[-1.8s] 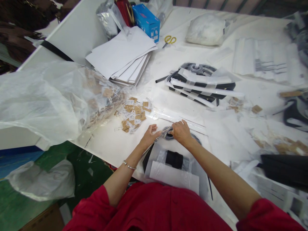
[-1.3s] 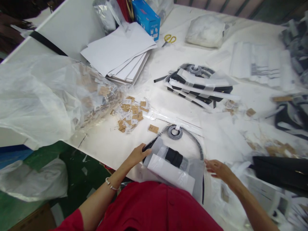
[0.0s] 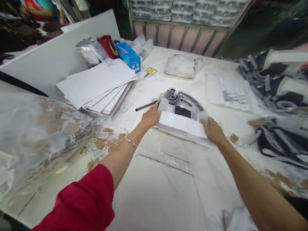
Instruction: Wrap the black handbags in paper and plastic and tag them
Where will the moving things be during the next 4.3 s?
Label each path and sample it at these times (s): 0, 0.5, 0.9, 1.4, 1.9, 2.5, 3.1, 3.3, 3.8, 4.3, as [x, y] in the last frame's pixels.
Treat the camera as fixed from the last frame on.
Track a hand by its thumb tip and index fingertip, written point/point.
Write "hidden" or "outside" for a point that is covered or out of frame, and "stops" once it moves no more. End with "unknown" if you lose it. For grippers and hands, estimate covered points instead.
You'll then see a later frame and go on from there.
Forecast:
left hand: [161, 111]/[159, 103] [155, 115]/[154, 103] [134, 204]/[140, 188] [135, 202]/[140, 186] [136, 202]/[139, 186] [135, 200]/[139, 185] [134, 200]/[139, 186] [134, 200]/[139, 187] [134, 200]/[140, 187] [136, 203]/[142, 191]
right hand: [203, 118]/[207, 117] [221, 120]/[229, 114] [184, 211]/[180, 196] [184, 210]/[182, 196] [184, 210]/[182, 197] [184, 210]/[182, 198] [173, 179]/[170, 175] [188, 178]/[184, 175] [200, 182]/[207, 173] [191, 183]/[197, 173]

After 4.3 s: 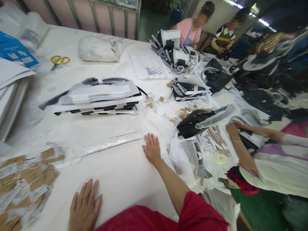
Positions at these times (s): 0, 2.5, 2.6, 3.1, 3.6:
black handbag with gold buckle: [198, 122] hidden hidden outside [96, 173]

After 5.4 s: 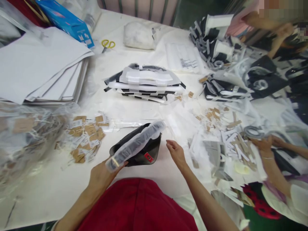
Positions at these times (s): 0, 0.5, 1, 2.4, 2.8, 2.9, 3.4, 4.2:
small translucent plastic sheet: hidden [175, 131] [154, 178] [150, 173] [150, 176] [149, 178] [130, 200] [109, 202]
left hand: [122, 162]/[117, 161] [126, 165]/[120, 164] [150, 173]/[148, 174] [149, 168]/[143, 172] [151, 173]/[144, 173] [150, 178]/[144, 176] [130, 201]/[123, 200] [106, 194]/[104, 197]
right hand: [168, 142]/[167, 140] [178, 133]/[179, 134] [160, 175]/[159, 178] unknown

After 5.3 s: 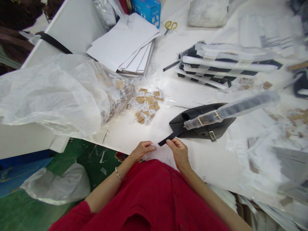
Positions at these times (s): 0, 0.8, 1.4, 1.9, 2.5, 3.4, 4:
small translucent plastic sheet: [161, 153] [166, 157] [170, 145] [175, 133] [175, 132] [180, 132] [175, 136]
left hand: [156, 148]/[155, 149] [160, 151]/[158, 151] [169, 134]/[167, 139] [175, 123]/[173, 126] [180, 125]/[175, 128] [177, 134]/[181, 131] [164, 148]/[167, 150]
right hand: [168, 140]/[169, 144] [169, 142]/[171, 147] [179, 141]/[175, 138] [183, 132]/[180, 131] [183, 129]/[181, 131] [184, 127]/[183, 131] [185, 126]/[183, 131]

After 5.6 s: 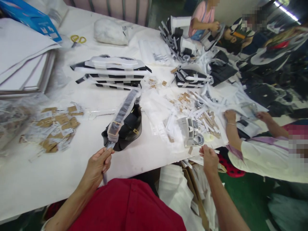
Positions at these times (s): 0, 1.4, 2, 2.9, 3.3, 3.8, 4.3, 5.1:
black handbag with gold buckle: [125, 125] [126, 127] [121, 128] stops
small translucent plastic sheet: [108, 154] [110, 152] [116, 152] [113, 172] [113, 173] [107, 177] [116, 153] [111, 162]
left hand: [113, 147]/[112, 152] [113, 152]/[114, 155] [111, 155]/[111, 163] [108, 157]/[111, 161] [107, 156]/[111, 162] [109, 157]/[111, 164] [107, 161]/[110, 163] [103, 157]/[109, 165]
right hand: [202, 143]/[200, 147] [183, 165]/[185, 166] [111, 154]/[120, 156] [106, 157]/[112, 157] [104, 155]/[110, 156] [104, 153]/[105, 159] [114, 154]/[111, 158] [106, 156]/[110, 157]

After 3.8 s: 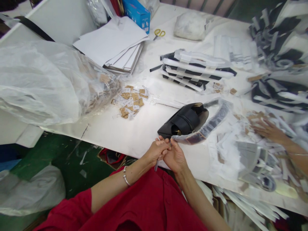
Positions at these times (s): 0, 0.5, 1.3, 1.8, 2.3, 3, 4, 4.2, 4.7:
black handbag with gold buckle: [186, 122] [184, 121] [185, 121] [183, 121] [180, 122] [176, 122] stops
small translucent plastic sheet: [159, 157] [168, 141] [163, 146] [160, 143] [160, 143] hidden hidden hidden hidden
small translucent plastic sheet: hidden hidden hidden hidden hidden hidden [211, 168] [209, 172] [189, 171]
left hand: [172, 144]/[169, 149] [165, 144]/[166, 147] [167, 140]/[166, 149] [154, 165]/[154, 165] [161, 139]/[162, 125] [174, 108]/[171, 102] [175, 152]/[170, 152] [188, 161]/[183, 160] [194, 160]/[189, 154]
right hand: [172, 139]/[169, 143] [176, 143]/[169, 144] [169, 141]/[168, 143] [210, 124]/[213, 120] [199, 131]/[204, 126] [169, 144]/[176, 145] [220, 168]/[219, 172] [219, 174]/[218, 179] [198, 168]/[197, 167]

